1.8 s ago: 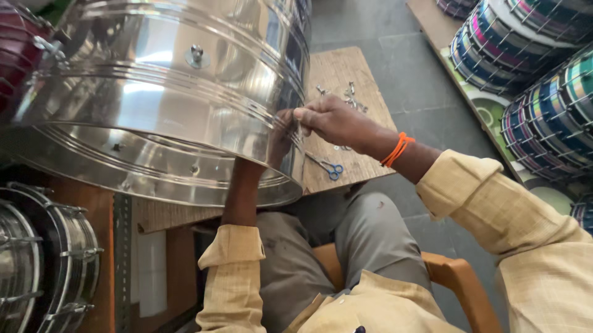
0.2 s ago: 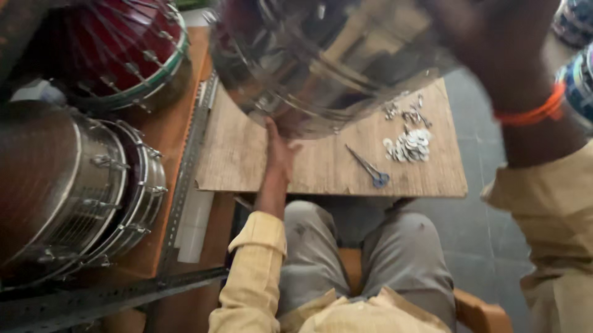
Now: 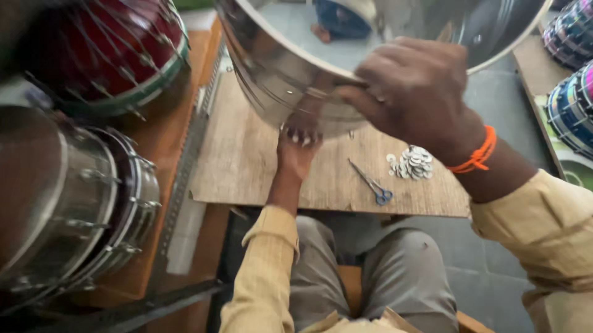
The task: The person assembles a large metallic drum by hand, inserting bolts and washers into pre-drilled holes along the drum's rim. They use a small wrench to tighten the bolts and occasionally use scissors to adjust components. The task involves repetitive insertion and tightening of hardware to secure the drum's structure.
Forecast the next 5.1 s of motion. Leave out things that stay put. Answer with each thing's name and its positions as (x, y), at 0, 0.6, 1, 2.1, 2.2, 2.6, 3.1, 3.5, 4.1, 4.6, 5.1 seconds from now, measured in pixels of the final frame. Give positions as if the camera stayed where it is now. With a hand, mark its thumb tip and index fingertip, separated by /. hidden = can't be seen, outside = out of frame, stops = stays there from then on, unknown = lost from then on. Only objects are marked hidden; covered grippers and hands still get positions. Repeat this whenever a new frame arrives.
large shiny steel drum shell: (361, 42) (258, 80) (267, 98) (291, 72) (283, 69) (309, 79) (302, 86) (307, 76) (296, 79) stops
blue-handled scissors: (372, 185) (372, 185) (372, 185) (368, 163) (369, 159) (382, 163) (387, 177) stops
small steel eye bolt: hidden hidden hidden hidden hidden hidden hidden hidden hidden (376, 256) (372, 268)
left hand: (287, 121)/(298, 118) (317, 194)/(316, 195) (384, 275)/(356, 202) (332, 213)/(328, 192) (329, 205)/(325, 186) (352, 199)/(350, 189) (339, 213)/(352, 200) (340, 201)/(319, 187) (315, 230)/(310, 205) (373, 261)/(373, 253) (374, 271)/(372, 260)
right hand: (341, 89)/(371, 78) (285, 187)/(287, 180) (296, 229)/(298, 225) (382, 171)/(382, 162) (386, 173)/(384, 162) (397, 166)/(400, 161) (401, 105)/(394, 92) (391, 120)/(388, 119) (427, 107)/(430, 108) (381, 258)/(383, 256) (379, 267)/(379, 268)

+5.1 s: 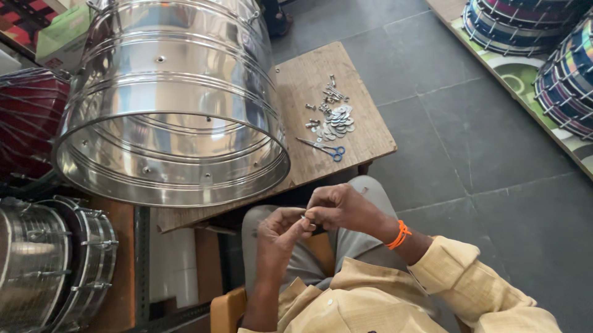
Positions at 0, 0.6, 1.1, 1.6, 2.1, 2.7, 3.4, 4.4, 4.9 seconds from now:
small steel eye bolt: (305, 218) (308, 216) (312, 213) (310, 211) (309, 198) (316, 203) hidden hidden hidden
flat silver washer: hidden hidden hidden hidden hidden hidden hidden (344, 134) (318, 180)
small steel nut: (302, 217) (305, 216) (309, 214) (308, 211) (308, 201) (312, 203) (308, 221) hidden hidden
left hand: (305, 219)/(304, 212) (305, 219)/(307, 214) (311, 216)/(311, 210) (307, 212)/(309, 207) (304, 202)/(307, 199) (313, 205)/(313, 200) (305, 211)/(314, 216) (318, 203)/(321, 200) (313, 179)/(314, 180)
right hand: (310, 215)/(312, 216) (313, 216)/(316, 214) (317, 209)/(316, 209) (318, 211)/(318, 212) (309, 195)/(313, 196) (322, 198)/(321, 197) (362, 137)/(355, 136) (345, 133)/(344, 137) (334, 177)/(326, 168)

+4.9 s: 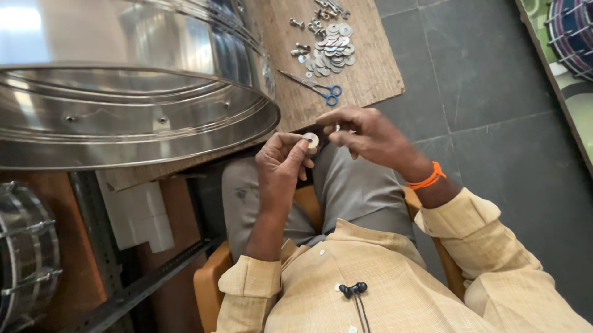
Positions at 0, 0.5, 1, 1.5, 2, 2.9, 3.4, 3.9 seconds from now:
small steel eye bolt: hidden (317, 139) (314, 138) (312, 90) (280, 13) (268, 13) outside (351, 93)
flat silver washer: (310, 141) (305, 137) (316, 135) (333, 87) outside outside outside hidden
small steel nut: hidden hidden hidden (267, 190) (254, 175) (226, 143) (224, 151) hidden
left hand: (304, 141)/(305, 141) (299, 138)/(300, 143) (310, 142)/(308, 146) (268, 195)/(262, 177) (247, 184)/(246, 172) (225, 148)/(228, 142) (220, 153)/(228, 150) (253, 147)/(269, 155)
right hand: (331, 137)/(320, 124) (328, 139)/(321, 131) (322, 141)/(324, 135) (325, 90)/(322, 83) (289, 16)/(287, 6) (273, 13)/(272, 5) outside (358, 88)/(358, 86)

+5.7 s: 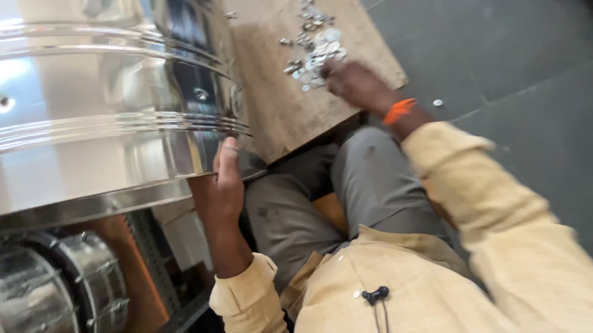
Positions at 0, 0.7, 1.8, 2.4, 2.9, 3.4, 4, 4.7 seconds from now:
large shiny steel drum shell: (116, 106) (91, 120) (51, 120) (60, 109) (62, 111) (53, 120) (75, 124) (73, 132)
blue-handled scissors: hidden (218, 89) (184, 133) (186, 85) (221, 111) (184, 118) (225, 109) (232, 104)
left hand: (227, 140)/(206, 124) (189, 157)/(192, 146) (199, 155)/(197, 138) (206, 157)/(177, 133) (198, 149)/(194, 135) (199, 149)/(189, 133) (203, 150)/(196, 137) (194, 153)/(183, 131)
right hand: (329, 81)/(325, 76) (244, 81)/(235, 78) (232, 142)/(218, 125) (196, 76)/(196, 72) (250, 115)/(233, 95) (228, 104)/(205, 87) (266, 114)/(254, 94) (228, 97)/(236, 88)

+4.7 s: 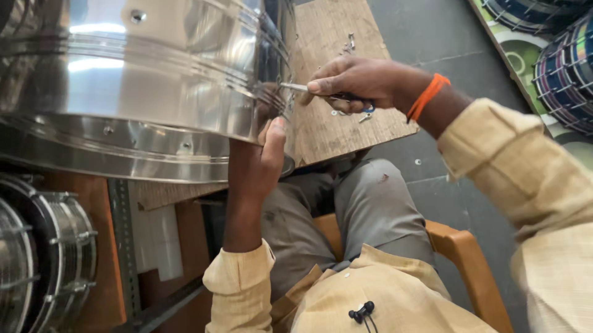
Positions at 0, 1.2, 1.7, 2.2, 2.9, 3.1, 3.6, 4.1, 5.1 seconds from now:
large shiny steel drum shell: (148, 74) (260, 116) stops
blue-handled scissors: (324, 93) hidden (364, 129) stops
small steel eye bolt: (365, 118) (365, 118) (365, 118) (365, 118) (365, 118) (365, 118) (365, 118) (365, 118) (340, 172)
flat silver washer: (418, 162) (418, 162) (418, 162) (414, 177) (409, 200) (408, 197) (406, 189) (402, 174) (336, 186)
left hand: (280, 121)/(275, 100) (311, 179)/(301, 182) (323, 211)/(333, 209) (315, 241)/(326, 247) (320, 221)/(326, 218) (314, 224)/(320, 220) (323, 221)/(330, 222) (387, 186)/(388, 178) (332, 188)/(333, 187)
right hand: (318, 87)/(320, 84) (368, 141)/(354, 130) (489, 126)/(485, 132) (427, 187)/(430, 172) (405, 210)/(412, 199) (412, 206)/(416, 204) (412, 198)/(416, 197) (406, 174)/(408, 169) (362, 172)/(355, 168)

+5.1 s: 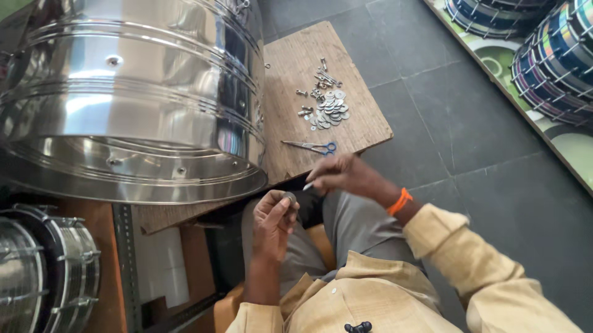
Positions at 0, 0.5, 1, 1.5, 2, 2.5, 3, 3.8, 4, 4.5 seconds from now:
small steel eye bolt: (309, 186) (310, 207) (304, 196) (283, 125) (252, 107) (252, 102) (256, 106) (259, 105) stops
flat silver washer: (290, 199) (301, 211) (307, 195) (288, 125) (257, 107) hidden hidden hidden hidden hidden
left hand: (286, 200)/(287, 199) (295, 210)/(296, 212) (293, 201)/(295, 194) (250, 213)/(254, 195) (233, 221)/(237, 204) (234, 199)/(235, 184) (241, 171)/(245, 168) (258, 113)/(258, 107) (256, 122)/(257, 110) (255, 117)/(260, 111)
right hand: (316, 182)/(310, 179) (317, 206)/(313, 201) (313, 196)/(308, 179) (296, 129)/(295, 123) (263, 109)/(259, 101) (258, 104)/(258, 96) (261, 110)/(262, 102) (266, 108)/(267, 104) (265, 110)/(268, 106) (269, 110)/(271, 106)

